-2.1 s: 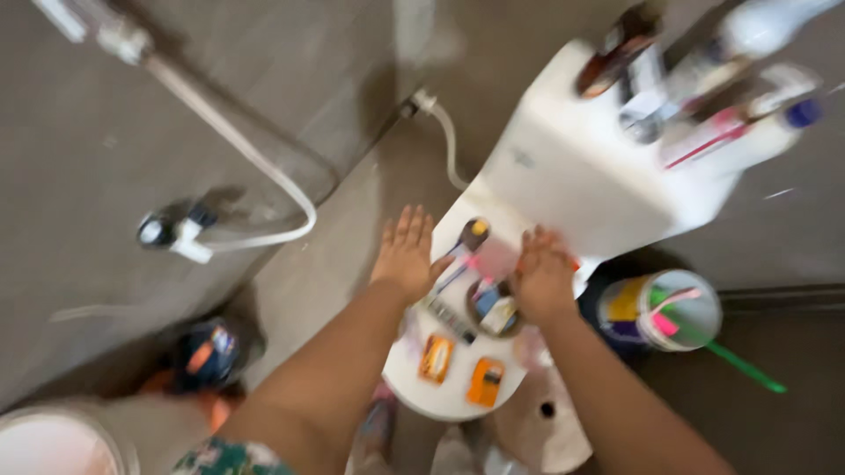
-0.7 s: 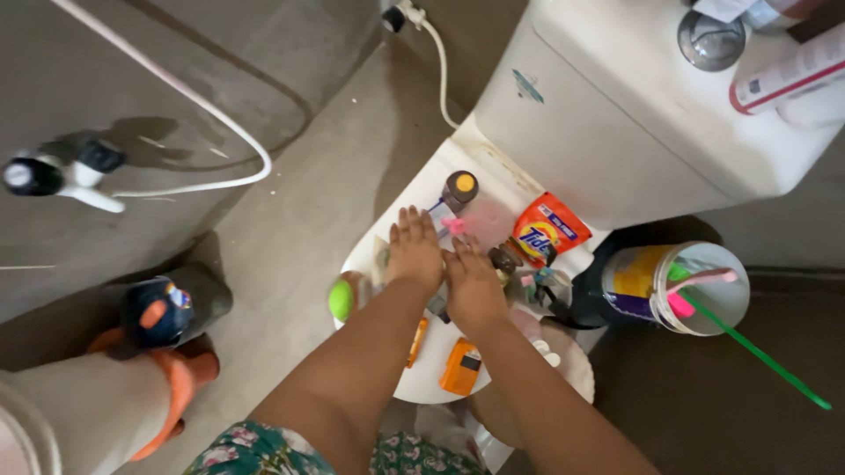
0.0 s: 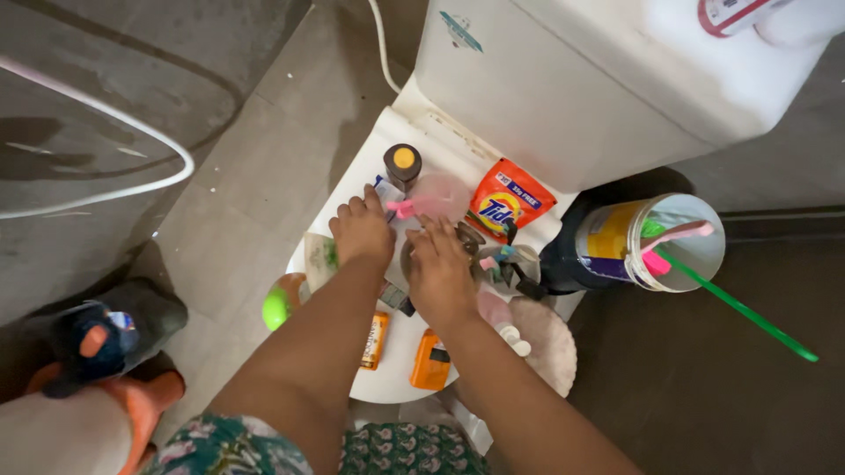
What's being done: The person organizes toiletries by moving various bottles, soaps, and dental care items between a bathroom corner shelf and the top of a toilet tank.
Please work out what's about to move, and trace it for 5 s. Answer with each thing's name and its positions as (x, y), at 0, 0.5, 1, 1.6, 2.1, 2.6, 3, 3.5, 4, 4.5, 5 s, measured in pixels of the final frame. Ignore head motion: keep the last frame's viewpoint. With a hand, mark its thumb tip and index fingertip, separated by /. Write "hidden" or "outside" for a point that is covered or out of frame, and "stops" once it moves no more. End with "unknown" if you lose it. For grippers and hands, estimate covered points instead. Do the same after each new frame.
blue Rin soap bar: (385, 191) (367, 179) outside hidden hidden hidden hidden hidden hidden hidden hidden
left hand: (384, 230)/(366, 189) (347, 180)/(350, 191) outside unknown
right hand: (416, 260)/(409, 237) (437, 250)/(438, 202) unknown

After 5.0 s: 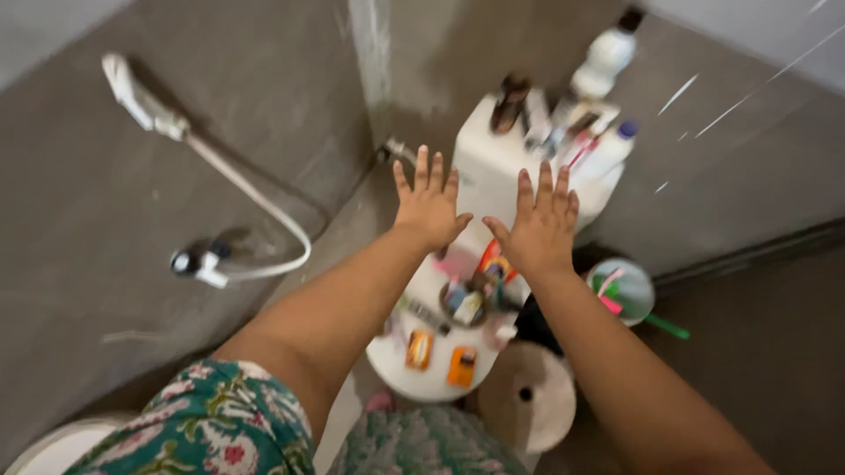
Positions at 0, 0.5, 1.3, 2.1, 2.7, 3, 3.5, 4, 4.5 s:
orange Santoor soap bar: (419, 350) (419, 350) hidden (452, 286) (460, 166) (499, 11) hidden hidden hidden
orange Santoor soap bar: (462, 365) (462, 365) hidden (468, 307) (521, 175) (628, 38) outside hidden hidden
left hand: (470, 218)/(449, 165) (455, 272)/(452, 245) (444, 327)/(450, 304) (460, 331)/(457, 294) (462, 164)/(450, 138) (458, 34)/outside outside unknown
right hand: (485, 223)/(525, 172) (454, 303)/(460, 275) (462, 348)/(474, 321) (463, 328)/(478, 293) (528, 169)/(531, 151) (703, 10)/(606, 2) outside unknown

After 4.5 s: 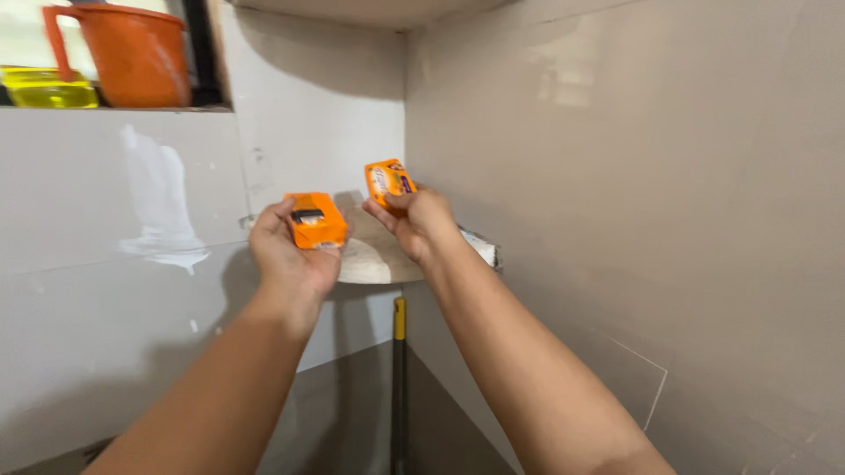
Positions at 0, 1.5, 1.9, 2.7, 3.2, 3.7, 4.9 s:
orange Santoor soap bar: (316, 220) (378, 219) (377, 218) (415, 161) (413, 169) (408, 172) hidden
orange Santoor soap bar: (389, 185) (412, 187) (408, 184) (408, 184) (408, 184) (408, 184) hidden
left hand: (289, 203)/(306, 197) (377, 212)/(343, 197) (368, 213)/(339, 195) (313, 170)/(314, 186) (321, 174)/(328, 185) (323, 176)/(328, 186) outside
right hand: (392, 193)/(390, 180) (432, 188)/(434, 187) (390, 207)/(385, 199) (413, 174)/(426, 142) (429, 175)/(431, 172) (423, 179)/(423, 173) outside

